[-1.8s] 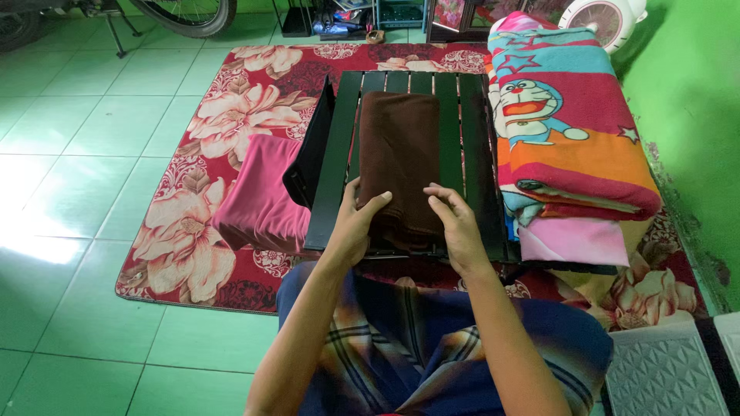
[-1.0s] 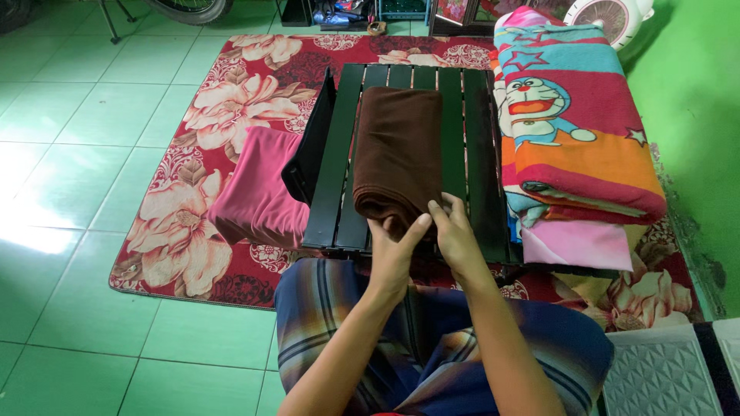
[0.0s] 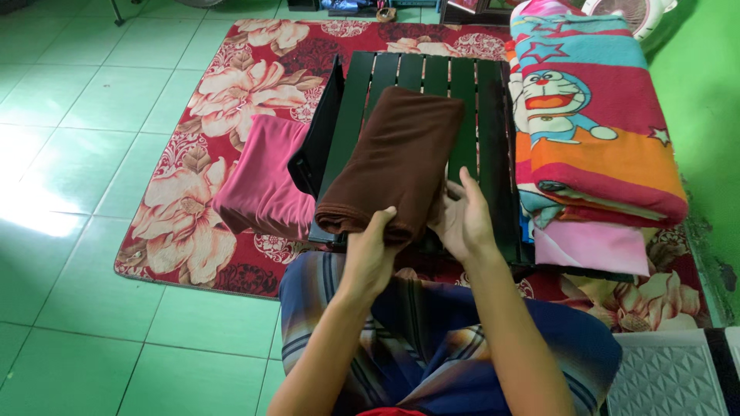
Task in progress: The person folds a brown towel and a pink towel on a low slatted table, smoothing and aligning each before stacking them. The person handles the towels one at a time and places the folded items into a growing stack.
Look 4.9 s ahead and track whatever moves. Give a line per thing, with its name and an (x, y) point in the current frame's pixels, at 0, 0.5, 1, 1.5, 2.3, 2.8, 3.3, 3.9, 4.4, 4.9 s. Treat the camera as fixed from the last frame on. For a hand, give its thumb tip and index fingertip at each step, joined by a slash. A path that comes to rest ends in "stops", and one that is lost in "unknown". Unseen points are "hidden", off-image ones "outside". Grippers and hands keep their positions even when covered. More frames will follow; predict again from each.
brown towel: (393, 163) (363, 189) (401, 172) (417, 138) (423, 128) (423, 128) (426, 132) (425, 133) (427, 135) (433, 143)
left hand: (389, 209)/(393, 205) (317, 234)/(318, 211) (317, 187)/(318, 165) (357, 93)/(371, 67) (455, 112)/(445, 81) (407, 113)/(381, 105) (394, 126)/(382, 124) (385, 153)/(387, 154) (394, 146)/(399, 151) (422, 191)/(389, 179)
right hand: (466, 170)/(436, 176) (448, 144)/(435, 143) (473, 172)/(474, 160) (447, 204)/(439, 196) (420, 191)/(430, 162) (431, 188)/(446, 159) (440, 179)/(463, 160) (422, 199)/(454, 156) (463, 196)/(464, 154) (468, 216)/(481, 171)

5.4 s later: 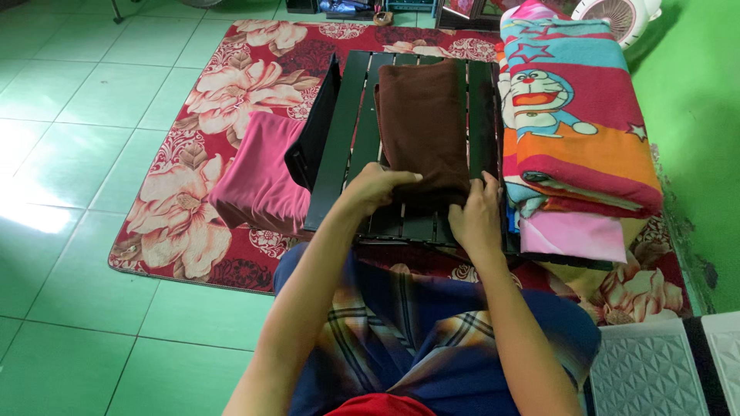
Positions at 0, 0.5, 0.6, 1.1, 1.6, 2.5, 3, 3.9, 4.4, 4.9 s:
brown towel: (423, 133) (422, 127) (423, 122) (421, 128) (428, 130) (415, 101) (410, 136) (413, 130) stops
left hand: (418, 176)/(402, 184) (412, 149)/(415, 154) (405, 143)/(413, 150) (372, 139)/(405, 159) (368, 112)/(402, 88) (379, 22)/(396, 21) (387, 60)/(380, 44) (428, 109)/(403, 83) (422, 95)/(395, 68) (422, 149)/(403, 118)
right hand: (456, 203)/(472, 180) (450, 193)/(466, 169) (448, 192)/(464, 163) (457, 170)/(444, 162) (461, 171)/(443, 162) (445, 177)/(441, 166) (443, 199)/(452, 194) (433, 167)/(431, 137) (433, 163)/(431, 138) (437, 158)/(437, 146)

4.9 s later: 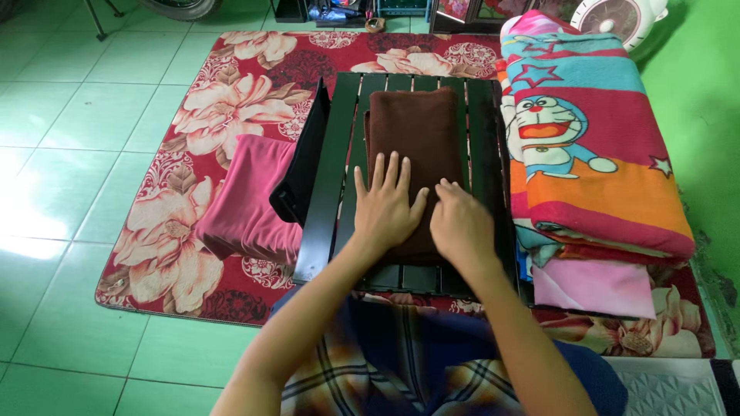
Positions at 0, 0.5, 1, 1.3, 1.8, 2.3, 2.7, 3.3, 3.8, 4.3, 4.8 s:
brown towel: (415, 174) (415, 174) (415, 174) (415, 174) (415, 174) (414, 174) (416, 170) (415, 179) (435, 197) (593, 103) (605, 128)
left hand: (423, 191)/(401, 157) (440, 231)/(418, 193) (441, 231)/(418, 193) (442, 232)/(418, 195) (391, 206)/(360, 195) (396, 201)/(370, 192) (359, 199)/(360, 192) (353, 190)/(392, 163) (356, 113)/(404, 105) outside (578, 44)/(593, 45)
right hand: (439, 200)/(438, 185) (401, 139)/(421, 114) (409, 107)/(417, 88) (434, 155)/(453, 131) (434, 220)/(467, 202) (446, 216)/(444, 200) (450, 206)/(427, 200) (457, 220)/(437, 217) (489, 257)/(463, 229) (712, 183)/(672, 159) (693, 201)/(669, 190)

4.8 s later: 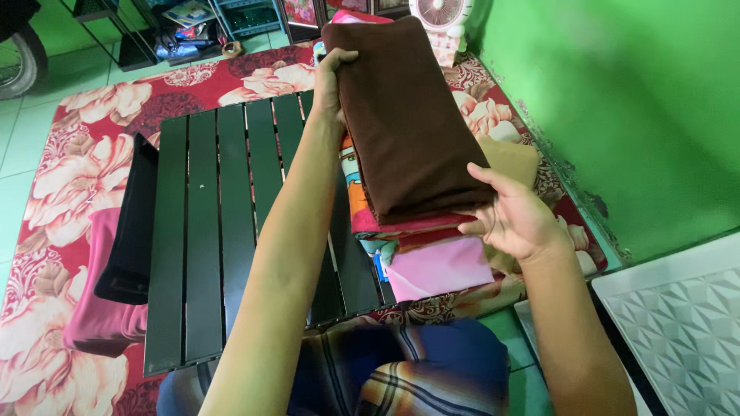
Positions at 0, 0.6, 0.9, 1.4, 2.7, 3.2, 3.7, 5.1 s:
left hand: (354, 49)/(372, 45) (359, 62)/(374, 59) (350, 50)/(357, 50) (390, 68)/(383, 64) (240, 169)/(223, 151) (245, 177)/(234, 157) stops
right hand: (480, 167)/(467, 161) (473, 175)/(463, 176) (470, 166)/(451, 164) (472, 162)/(484, 139) (231, 158)/(236, 147) (254, 172)/(253, 157) stops

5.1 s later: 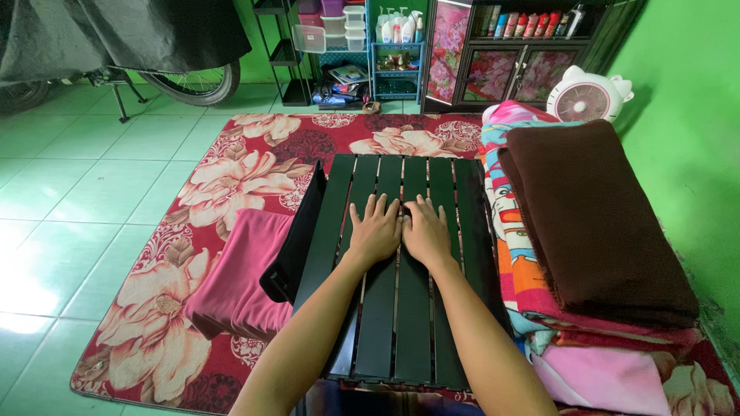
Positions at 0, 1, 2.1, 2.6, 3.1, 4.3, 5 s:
pink towel: (238, 275) (238, 275) (238, 275) (238, 275) (238, 275) (262, 277) (258, 289)
left hand: (400, 221)/(395, 200) (399, 220)/(394, 200) (400, 221)/(395, 201) (398, 221)/(393, 203) (384, 205)/(382, 200) (221, 313)/(197, 303) (223, 318)/(205, 333)
right hand: (407, 218)/(408, 204) (407, 218)/(408, 204) (406, 216)/(411, 193) (403, 217)/(415, 193) (405, 220)/(416, 205) (324, 231)/(344, 207) (327, 232)/(347, 208)

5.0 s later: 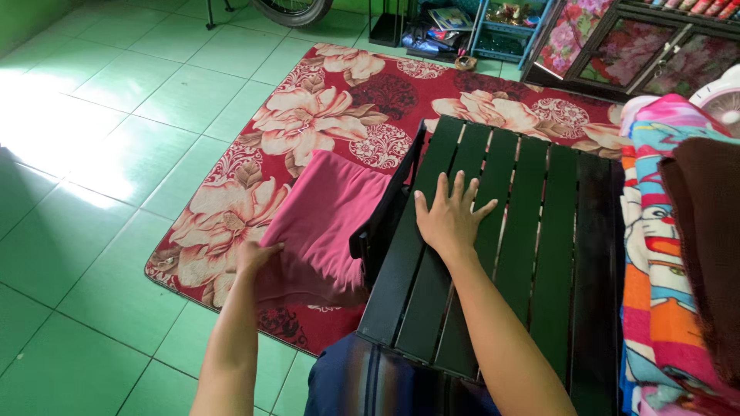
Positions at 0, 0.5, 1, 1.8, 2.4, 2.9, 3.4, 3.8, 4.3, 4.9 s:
pink towel: (321, 229) (313, 234) (315, 206) (391, 45) (495, 54) (601, 62) (530, 195) (526, 231) (520, 272) (529, 313)
left hand: (283, 247)/(263, 256) (264, 265)/(265, 270) (266, 161)/(273, 155) outside unknown
right hand: (420, 196)/(447, 174) (417, 196)/(444, 175) (417, 197)/(438, 177) (411, 60)/(423, 37) unknown

